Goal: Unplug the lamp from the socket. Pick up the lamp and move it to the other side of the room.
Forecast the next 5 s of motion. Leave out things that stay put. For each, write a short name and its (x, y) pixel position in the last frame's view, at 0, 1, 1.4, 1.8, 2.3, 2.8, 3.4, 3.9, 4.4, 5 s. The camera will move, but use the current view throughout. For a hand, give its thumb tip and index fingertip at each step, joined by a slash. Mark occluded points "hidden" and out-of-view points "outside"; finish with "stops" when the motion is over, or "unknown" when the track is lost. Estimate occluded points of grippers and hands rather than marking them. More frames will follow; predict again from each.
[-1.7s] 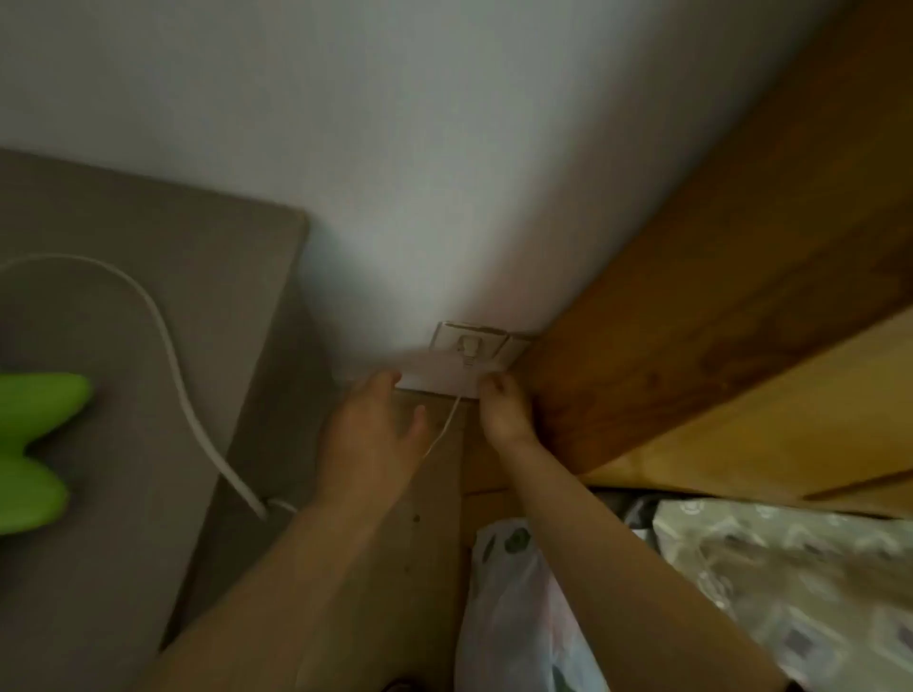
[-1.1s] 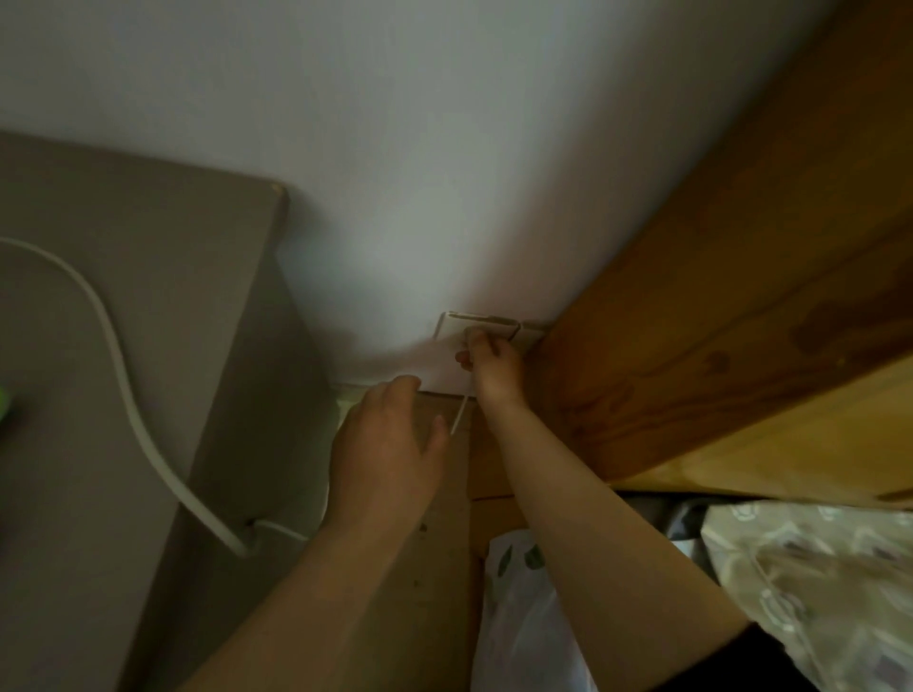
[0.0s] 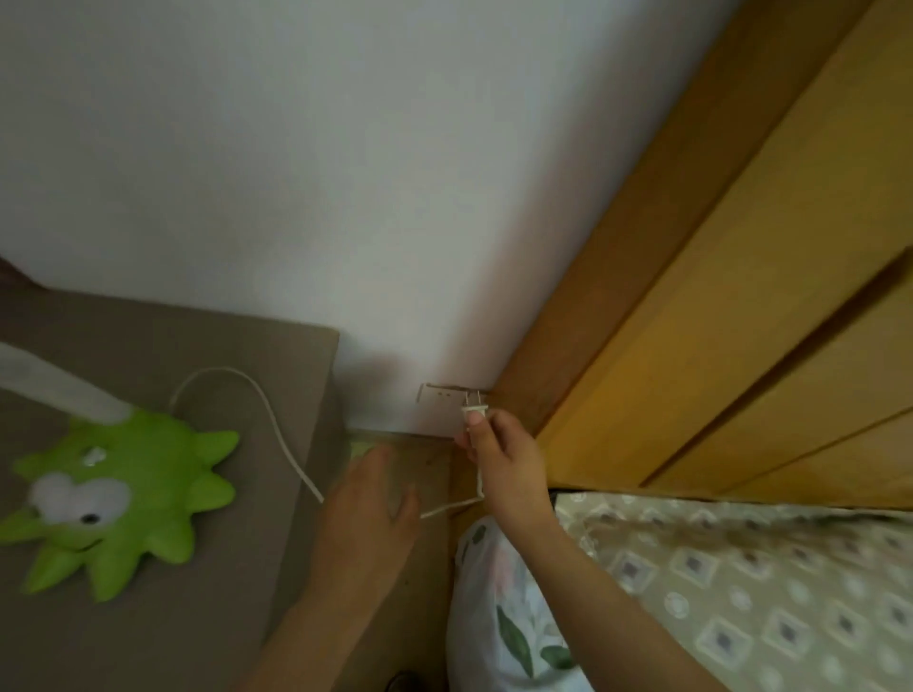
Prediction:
green desk lamp with smiley base: (114, 485) (114, 485) (114, 485) (219, 487) (253, 532) (228, 573) (147, 647) outside outside hidden

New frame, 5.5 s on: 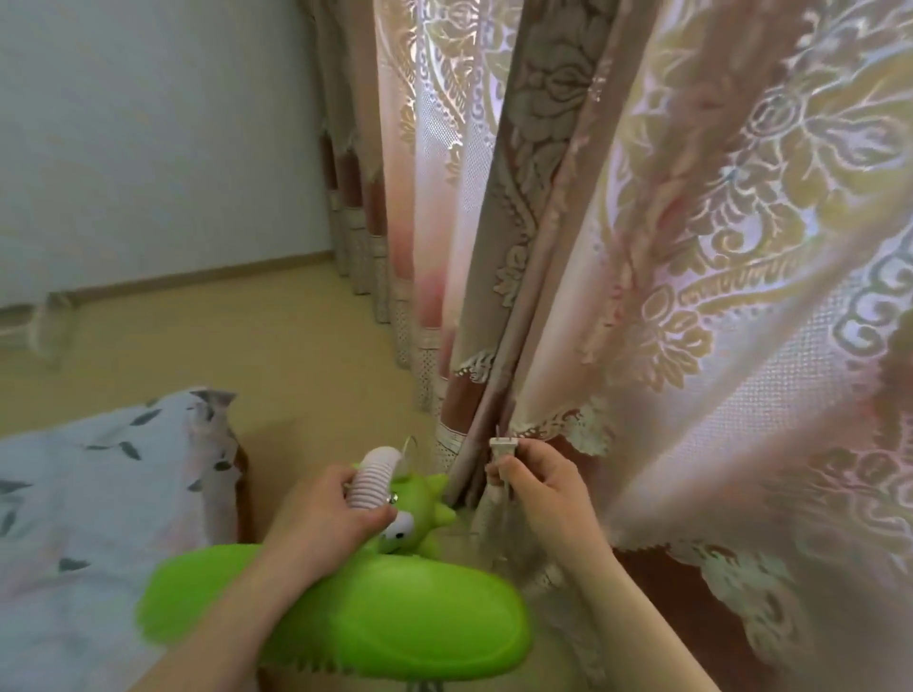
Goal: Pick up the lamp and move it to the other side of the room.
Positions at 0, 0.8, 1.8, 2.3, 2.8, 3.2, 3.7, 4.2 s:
green desk lamp with smiley base: (375, 565) (260, 303) (205, 161) (130, 134) (22, 118) outside outside outside
white two-pin lamp plug with cord: (504, 448) (324, 232) (235, 114) (147, 90) (26, 71) outside outside outside
left hand: (400, 506)/(373, 492) (269, 269)/(255, 266) (198, 139)/(183, 148) (119, 115)/(107, 119) (3, 98)/outside outside outside outside
right hand: (503, 459)/(490, 459) (326, 242)/(316, 238) (238, 121)/(233, 120) (150, 95)/(149, 98) (29, 75)/(26, 77) outside outside outside

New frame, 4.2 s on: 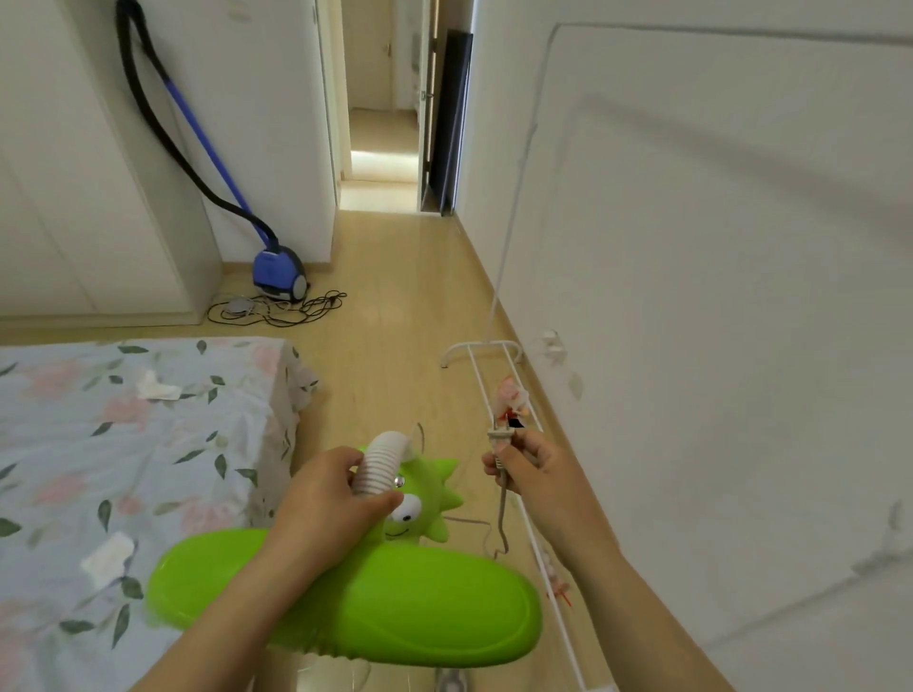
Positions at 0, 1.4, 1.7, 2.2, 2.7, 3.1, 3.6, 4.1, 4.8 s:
green desk lamp with smiley base: (381, 551) (346, 214) (339, 192) (324, 166) (254, 150) (200, 143) (140, 131) (43, 131) outside
white two-pin lamp plug with cord: (501, 437) (384, 180) (372, 161) (336, 141) (262, 122) (202, 118) (123, 107) (20, 101) outside
left hand: (403, 488)/(376, 480) (352, 195)/(339, 196) (343, 176)/(333, 178) (320, 151)/(313, 154) (249, 137)/(240, 140) (191, 128)/(181, 134) (123, 117)/(113, 123) (22, 116)/(9, 123) outside
right hand: (500, 444)/(488, 445) (384, 184)/(379, 180) (371, 164)/(367, 162) (337, 141)/(336, 146) (263, 123)/(261, 126) (203, 119)/(201, 122) (126, 110)/(124, 109) (22, 104)/(20, 103) outside

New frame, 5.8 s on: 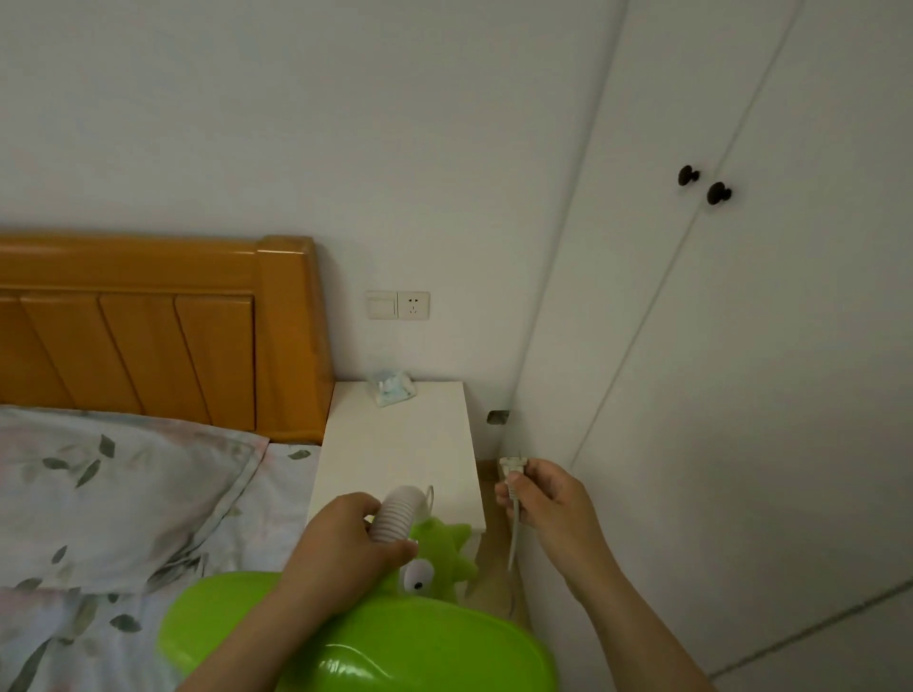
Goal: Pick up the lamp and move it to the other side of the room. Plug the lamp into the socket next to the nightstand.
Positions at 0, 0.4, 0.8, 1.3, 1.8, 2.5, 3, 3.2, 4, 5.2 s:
green desk lamp with smiley base: (394, 606) (405, 491) (428, 442) (410, 448) (391, 463) (402, 449) (412, 441) (411, 439) (407, 429) (407, 429)
white two-pin lamp plug with cord: (511, 468) (501, 362) (506, 306) (487, 288) (473, 275) (503, 231) (479, 233) (480, 229) (456, 209) (415, 287)
left hand: (421, 541)/(390, 511) (436, 409)/(409, 396) (458, 355)/(433, 350) (428, 356)/(407, 352) (408, 371)/(390, 369) (421, 369)/(400, 368) (426, 370)/(407, 372) (423, 370)/(405, 372) (372, 308)/(371, 302) (365, 279)/(356, 270)
right hand: (512, 474)/(499, 475) (499, 365)/(491, 369) (507, 309)/(499, 315) (488, 286)/(482, 300) (471, 276)/(476, 286) (502, 231)/(501, 239) (480, 233)/(479, 239) (483, 229)/(480, 235) (459, 209)/(447, 215) (414, 288)/(410, 292)

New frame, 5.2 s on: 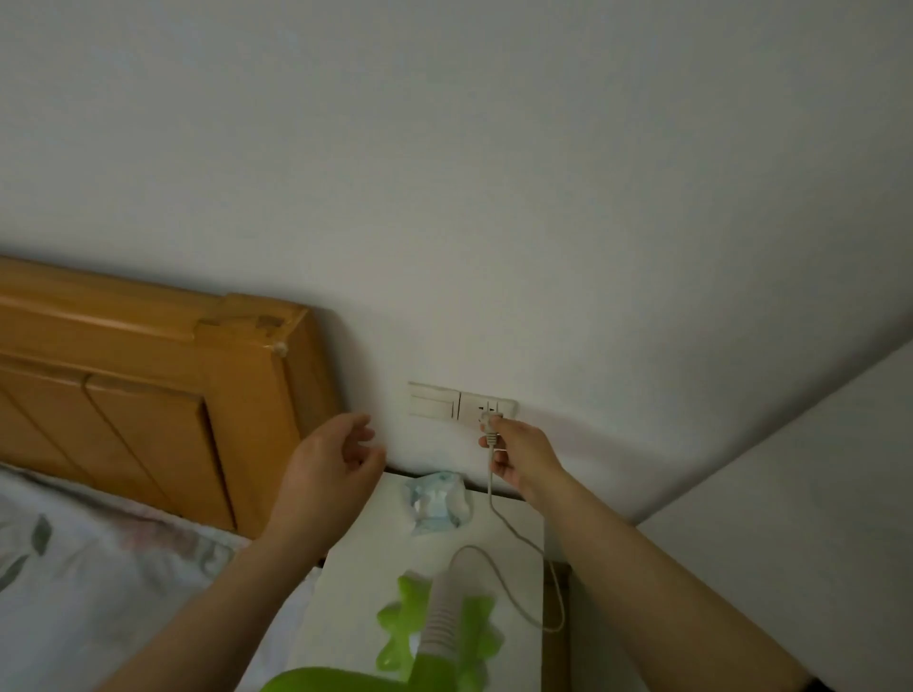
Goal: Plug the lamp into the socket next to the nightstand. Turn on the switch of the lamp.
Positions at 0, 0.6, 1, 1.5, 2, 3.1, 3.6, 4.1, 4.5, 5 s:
left hand: (380, 443)/(371, 410) (373, 449)/(367, 422) (370, 450)/(361, 422) (371, 445)/(362, 420) (375, 451)/(368, 427) (367, 516)/(357, 474) outside outside outside outside
right hand: (489, 421)/(480, 428) (488, 423)/(479, 429) (485, 416)/(477, 426) (486, 410)/(475, 423) (485, 409)/(473, 424) (516, 475)/(519, 494) outside outside outside outside

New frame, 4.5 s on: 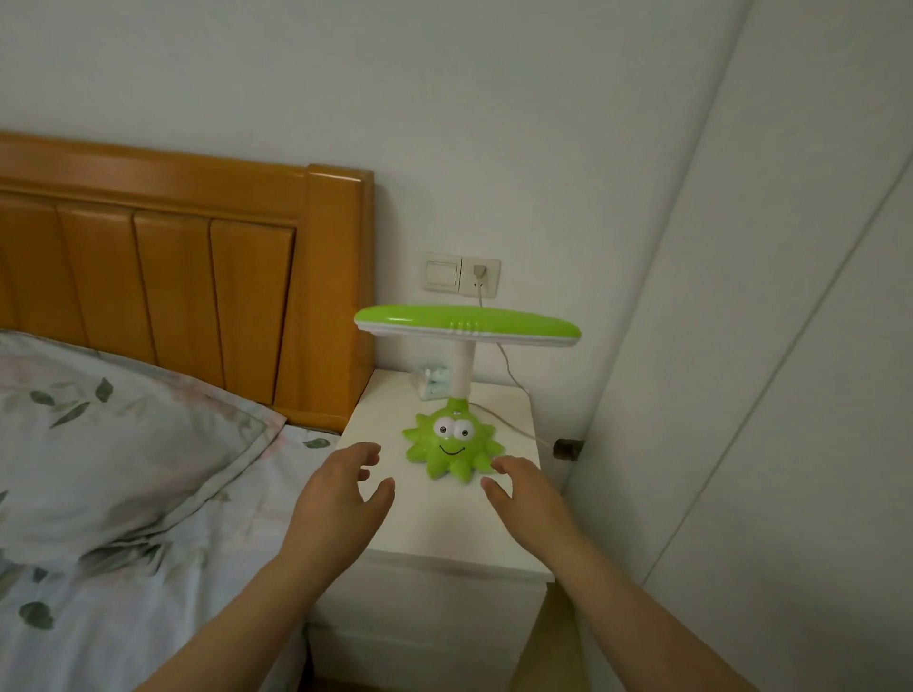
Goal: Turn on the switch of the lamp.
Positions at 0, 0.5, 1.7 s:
left hand: (391, 474)/(379, 438) (399, 544)/(387, 505) (407, 438)/(398, 413)
right hand: (486, 475)/(492, 458) (464, 518)/(474, 493) (438, 431)/(452, 419)

